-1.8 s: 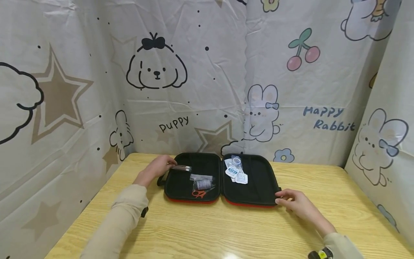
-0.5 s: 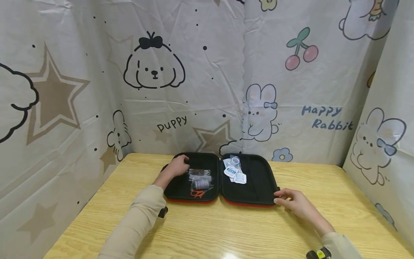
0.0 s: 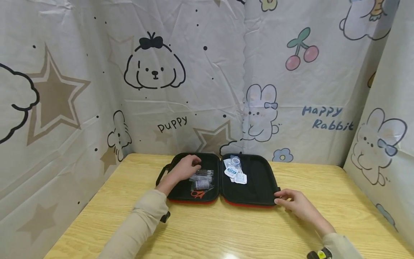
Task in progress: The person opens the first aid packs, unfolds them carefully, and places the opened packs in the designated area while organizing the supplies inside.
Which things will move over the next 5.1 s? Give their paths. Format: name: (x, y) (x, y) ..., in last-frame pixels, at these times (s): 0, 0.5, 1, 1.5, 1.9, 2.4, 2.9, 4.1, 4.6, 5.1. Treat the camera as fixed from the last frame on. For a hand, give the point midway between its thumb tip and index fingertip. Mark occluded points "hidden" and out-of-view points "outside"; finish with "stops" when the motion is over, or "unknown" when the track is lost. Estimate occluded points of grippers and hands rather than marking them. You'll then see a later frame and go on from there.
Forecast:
tape roll in clear bag: (235, 161) (235, 161) (235, 161) (235, 161) (235, 161) (235, 162) (235, 164) (252, 167) (259, 173) (266, 180)
left hand: (201, 163) (224, 177) stops
right hand: (272, 196) (271, 196) (263, 176) (247, 161) (239, 157) (236, 158) (234, 163) (254, 164) (261, 170) (268, 177)

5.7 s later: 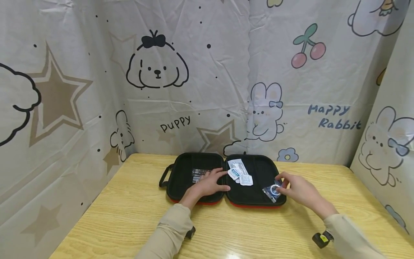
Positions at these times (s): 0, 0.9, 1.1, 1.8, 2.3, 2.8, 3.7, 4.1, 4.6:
tape roll in clear bag: (274, 191) (260, 197) (248, 196) stops
right hand: (274, 183) (263, 192) (258, 185) (257, 182) (256, 175) (250, 172) (247, 176) stops

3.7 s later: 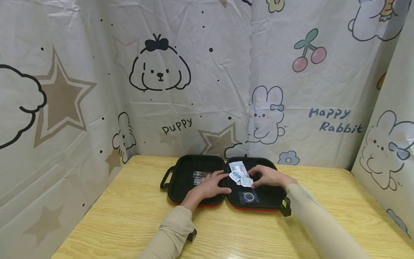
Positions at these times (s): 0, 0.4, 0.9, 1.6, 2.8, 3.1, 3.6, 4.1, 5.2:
small white square sachet: (247, 182) (247, 183) (248, 183) (255, 177) (272, 185) (269, 186) (258, 188) (254, 187) (243, 187)
right hand: (248, 179) (247, 183) (248, 182) (256, 174) (270, 178) (267, 180) (259, 182) (258, 178) (255, 170)

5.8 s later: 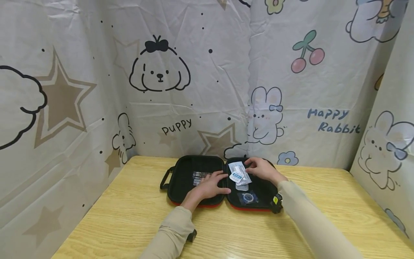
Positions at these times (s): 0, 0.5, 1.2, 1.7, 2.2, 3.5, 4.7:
small white sachet with blue label: (236, 176) (236, 176) (236, 178) (246, 172) (257, 174) (263, 186) (253, 189)
right hand: (244, 166) (241, 169) (241, 174) (248, 168) (259, 168) (262, 178) (256, 171)

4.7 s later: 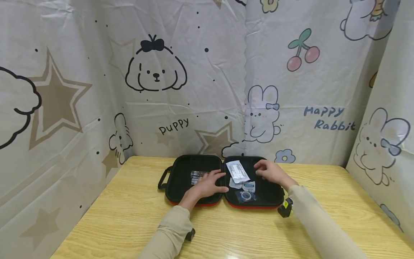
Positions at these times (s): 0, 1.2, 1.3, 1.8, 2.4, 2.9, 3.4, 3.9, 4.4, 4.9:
long white dressing packet: (237, 172) (236, 172) (237, 173) (241, 168) (255, 166) (267, 171) (268, 177) (258, 175) (252, 175) (251, 175)
right hand: (254, 169) (242, 176) (243, 176) (247, 169) (262, 167) (273, 170) (274, 176) (264, 176) (261, 173) (259, 173)

